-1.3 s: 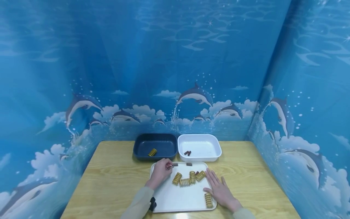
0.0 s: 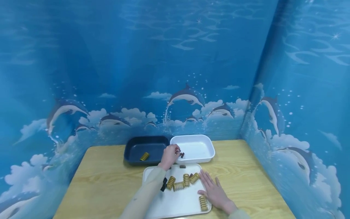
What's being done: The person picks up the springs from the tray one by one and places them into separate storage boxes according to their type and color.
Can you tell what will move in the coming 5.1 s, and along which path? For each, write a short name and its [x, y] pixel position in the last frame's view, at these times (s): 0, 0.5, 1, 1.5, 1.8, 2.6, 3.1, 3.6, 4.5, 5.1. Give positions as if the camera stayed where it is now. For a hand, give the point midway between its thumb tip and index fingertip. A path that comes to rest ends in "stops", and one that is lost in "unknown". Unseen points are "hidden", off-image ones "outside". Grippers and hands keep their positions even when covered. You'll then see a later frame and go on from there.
large yellow spring: [171, 182] [171, 182] [171, 182] [171, 182] [171, 182] [171, 182] [171, 182] [170, 181] [170, 176] [164, 170]
left hand: [179, 152] [181, 153] [181, 152] [180, 147] [175, 148] [169, 162] [170, 178] [171, 181] [171, 176] [166, 171]

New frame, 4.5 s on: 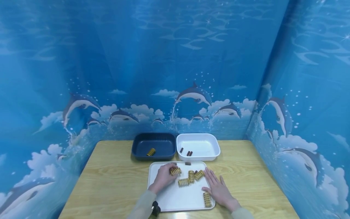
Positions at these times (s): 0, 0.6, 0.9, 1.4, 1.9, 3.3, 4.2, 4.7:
large yellow spring: [176, 172] [170, 165] [167, 162] [155, 150] [145, 147] hidden [144, 152] [144, 152]
left hand: [177, 172] [172, 167] [169, 164] [156, 151] [145, 148] [152, 148] [171, 158] [185, 173]

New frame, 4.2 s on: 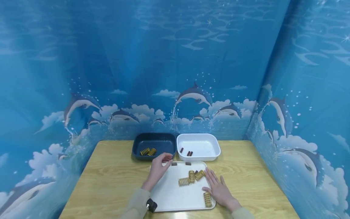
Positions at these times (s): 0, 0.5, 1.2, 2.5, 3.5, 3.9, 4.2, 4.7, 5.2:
large yellow spring: [184, 181] [184, 181] [185, 182] [172, 166] [164, 148] [165, 150] stops
left hand: [172, 158] [185, 173] [188, 184] [175, 166] [166, 148] [165, 151] [165, 148] [168, 149] [172, 157]

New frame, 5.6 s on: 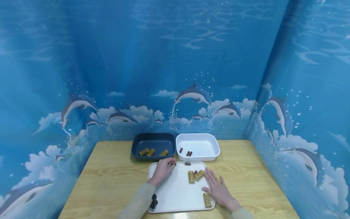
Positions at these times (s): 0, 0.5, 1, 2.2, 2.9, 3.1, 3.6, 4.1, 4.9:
small brown spring: [173, 164] [173, 166] [175, 168] [180, 149] hidden hidden hidden [184, 154] [184, 154]
left hand: [175, 164] [176, 167] [178, 170] [183, 149] [185, 150] [185, 150] [187, 148] [185, 149] [192, 167]

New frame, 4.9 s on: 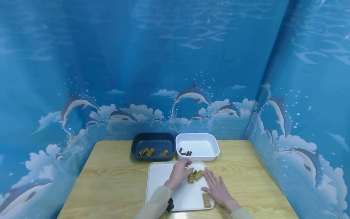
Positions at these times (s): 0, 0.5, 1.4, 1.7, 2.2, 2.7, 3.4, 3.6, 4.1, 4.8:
large yellow spring: [191, 177] [190, 175] [187, 173] [186, 170] [179, 164] [167, 153] [148, 141] [147, 141] [146, 144] [142, 143]
left hand: [192, 167] [192, 174] [188, 174] [188, 172] [181, 165] [169, 153] [148, 142] [147, 142] [145, 145] [162, 143]

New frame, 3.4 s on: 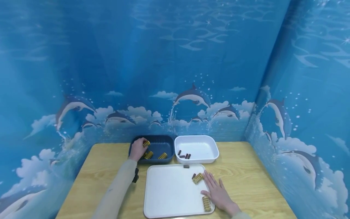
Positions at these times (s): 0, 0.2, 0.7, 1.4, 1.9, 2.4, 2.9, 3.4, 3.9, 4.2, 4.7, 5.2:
large yellow spring: [198, 178] [198, 178] [198, 178] [198, 178] [198, 178] [198, 178] [198, 178] [198, 177] [197, 176] [195, 176] [187, 169] [177, 160]
left hand: [147, 144] [145, 145] [144, 147] [160, 146] [168, 154] [181, 164] [195, 173] [200, 178] [197, 178] [195, 179] [189, 170] [179, 160]

